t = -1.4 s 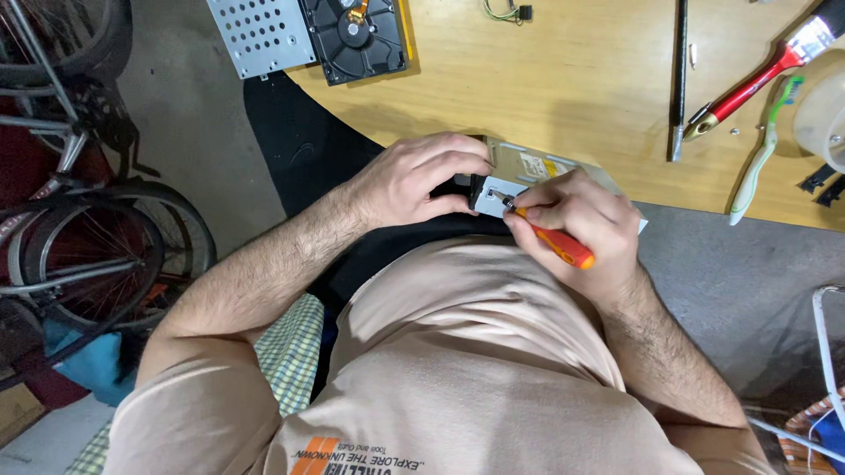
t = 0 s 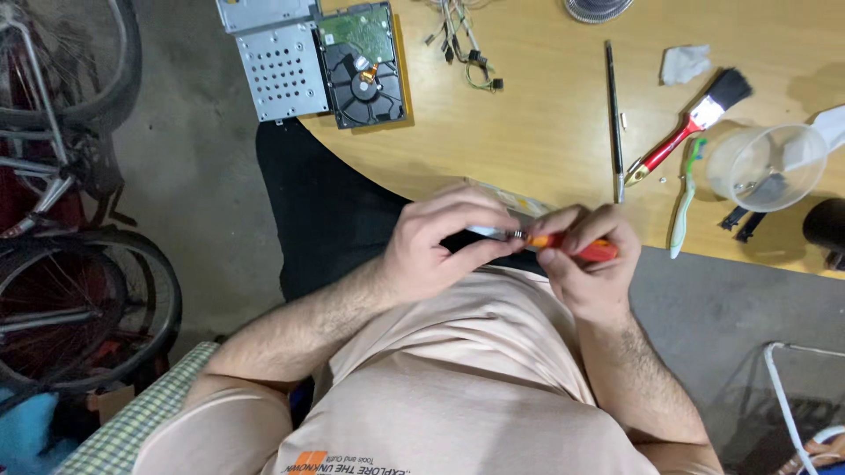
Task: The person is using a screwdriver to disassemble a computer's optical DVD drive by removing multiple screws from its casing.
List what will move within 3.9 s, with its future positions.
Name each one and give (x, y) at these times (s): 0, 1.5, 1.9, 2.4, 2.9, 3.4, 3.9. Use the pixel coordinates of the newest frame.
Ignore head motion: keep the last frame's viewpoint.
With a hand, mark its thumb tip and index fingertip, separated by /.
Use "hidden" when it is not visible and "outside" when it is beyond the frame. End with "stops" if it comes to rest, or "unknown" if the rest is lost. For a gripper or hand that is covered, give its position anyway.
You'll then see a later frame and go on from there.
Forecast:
red and orange screwdriver: (565, 243) (665, 116) (607, 102) (462, 60) (359, 83) (374, 89) (386, 101)
hard drive with green circuit board: (362, 66) (362, 66) (353, 58) (389, 69) outside outside outside
yellow screwdriver bit case: (403, 69) (403, 69) (403, 69) (403, 69) (372, 81) (386, 98) (393, 102)
left hand: (518, 251)/(519, 227) (465, 132)/(465, 119) (389, 82)/(309, 39) (399, 114)/(345, 40) (286, 28)/outside outside outside
right hand: (538, 253)/(574, 247) (663, 106)/(661, 105) (579, 106)/(585, 101) (437, 75)/(460, 79) (368, 130)/(365, 53) (388, 81)/(383, 71) (404, 74)/(394, 72)

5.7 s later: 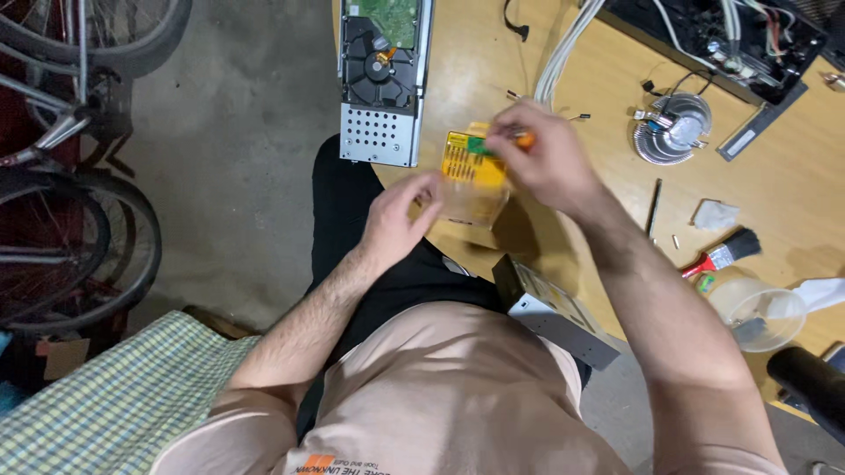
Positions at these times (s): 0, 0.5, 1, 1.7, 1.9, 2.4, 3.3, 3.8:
red and orange screwdriver: (522, 139) (560, 274) (565, 376) (575, 433) (565, 430) (605, 388) (572, 352) (570, 351)
left hand: (442, 203)/(438, 183) (505, 281)/(519, 249) (522, 341)/(521, 328) (540, 401)/(537, 390) (538, 404)/(537, 393) (529, 372)/(528, 336) (526, 326)/(537, 294) (521, 324)/(537, 294)
right hand: (486, 144)/(490, 134) (523, 301)/(534, 257) (555, 383)/(557, 374) (558, 433)/(558, 426) (549, 429)/(552, 427) (572, 376)/(595, 377) (544, 325)/(551, 330) (544, 328)/(553, 331)

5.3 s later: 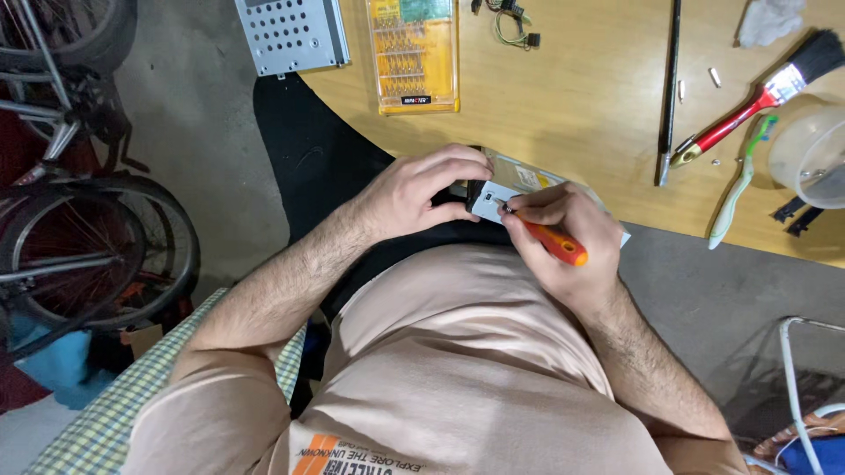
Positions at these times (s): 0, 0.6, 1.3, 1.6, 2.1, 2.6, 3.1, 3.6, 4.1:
red and orange screwdriver: (544, 235) (486, 172) (545, 237) (556, 237) (573, 255) (577, 251) (564, 242) (568, 242) (541, 232)
silver DVD drive: (539, 195) (485, 202) (530, 194) (534, 195) (530, 202) (532, 200) (532, 197) (524, 198) (523, 192)
right hand: (507, 216)/(527, 219) (471, 190)/(492, 182) (492, 231)/(509, 224) (512, 222)/(534, 221) (523, 226)/(530, 228) (537, 229)/(523, 225) (520, 221)/(527, 187) (533, 247)/(516, 224) (502, 221)/(516, 221)

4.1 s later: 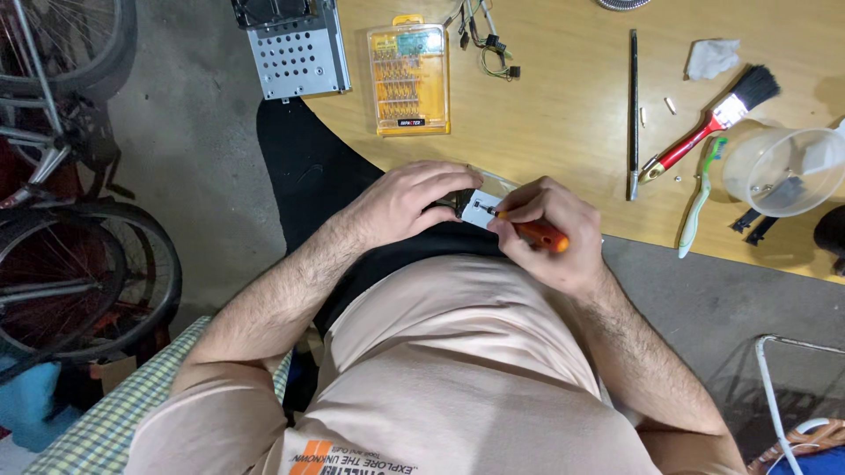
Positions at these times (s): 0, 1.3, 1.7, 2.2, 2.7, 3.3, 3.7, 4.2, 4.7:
red and orange screwdriver: (531, 230) (520, 246) (597, 239) (574, 274) (557, 271) (555, 246) (519, 219) (509, 207) (520, 196)
silver DVD drive: (511, 202) (519, 204) (529, 216) (523, 219) (527, 201) (524, 203) (524, 185) (537, 165) (545, 166)
left hand: (463, 216)/(478, 180) (461, 217)/(478, 180) (475, 198)/(447, 160) (455, 191)/(461, 197) (463, 213)/(475, 187) (457, 232)/(472, 189) (469, 221)/(464, 183) (486, 187)/(477, 162) (493, 195)/(488, 176)
right hand: (495, 221)/(507, 221) (487, 224)/(498, 231) (561, 213)/(570, 201) (537, 273)/(558, 257) (532, 260)/(530, 253) (551, 247)/(521, 235) (492, 220)/(509, 219) (498, 195)/(499, 187) (506, 178)/(508, 173)

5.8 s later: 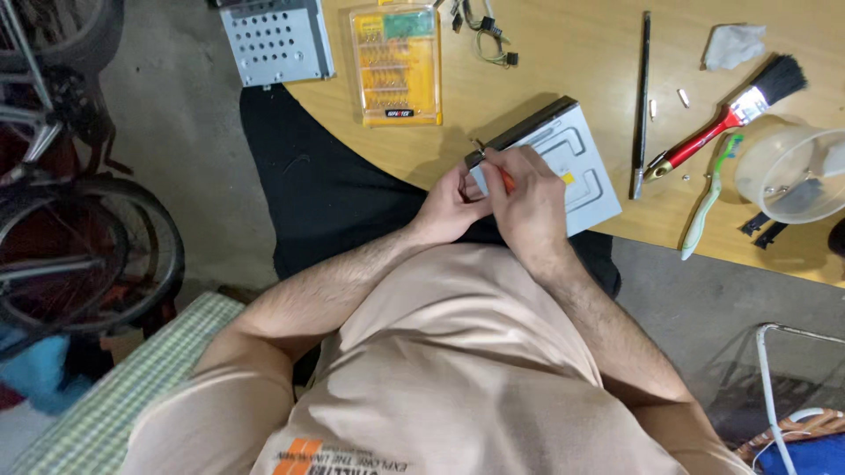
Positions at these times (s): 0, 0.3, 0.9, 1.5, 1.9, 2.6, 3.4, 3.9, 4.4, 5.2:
red and orange screwdriver: (503, 177) (542, 196) (520, 188) (509, 182) (566, 187) (569, 159) (569, 157) (560, 162) (559, 152) (675, 164)
silver DVD drive: (552, 165) (547, 164) (549, 157) (545, 158) (545, 169) (541, 182) (534, 188) (532, 190) (535, 187) (563, 188)
left hand: (504, 201)/(493, 174) (499, 193)/(494, 174) (499, 182)/(497, 167) (500, 186)/(497, 169) (505, 188)/(495, 171) (510, 163)/(503, 133) (514, 154)/(494, 161) (506, 153)/(493, 165) (510, 154)/(495, 163) (498, 189)/(504, 157)
right hand: (488, 168)/(489, 165) (525, 183)/(531, 174) (507, 177)/(506, 171) (498, 174)/(495, 170) (551, 164)/(557, 162) (557, 148)/(555, 136) (549, 141)/(538, 138) (544, 150)/(538, 143) (539, 152)/(534, 149) (665, 164)/(648, 152)

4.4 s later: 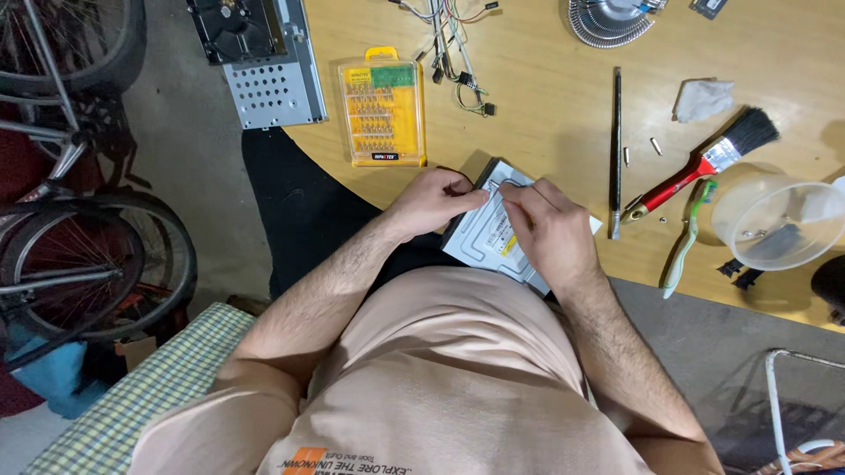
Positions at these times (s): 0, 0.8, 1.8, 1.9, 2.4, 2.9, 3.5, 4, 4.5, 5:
red and orange screwdriver: (526, 201) (622, 225) (523, 301) (514, 308) (529, 312) (519, 322) (515, 326) (509, 324) (515, 324) (508, 326)
silver DVD drive: (508, 228) (525, 238) (521, 281) (520, 279) (518, 277) (519, 280) (520, 277) stops
left hand: (484, 197)/(472, 204) (468, 234)/(475, 203) (462, 292)/(472, 258) (460, 292)/(471, 257) (461, 293)/(470, 258) (460, 293)/(469, 261) (459, 292)/(469, 260) (458, 288)/(466, 255) stops
right hand: (507, 200)/(502, 198) (609, 228)/(601, 209) (527, 333)/(517, 318) (496, 301)/(501, 287) (498, 304)/(521, 298) (485, 304)/(514, 315) (484, 301)/(505, 319) (480, 300)/(497, 314) (485, 300)/(505, 317) (475, 302)/(496, 317)

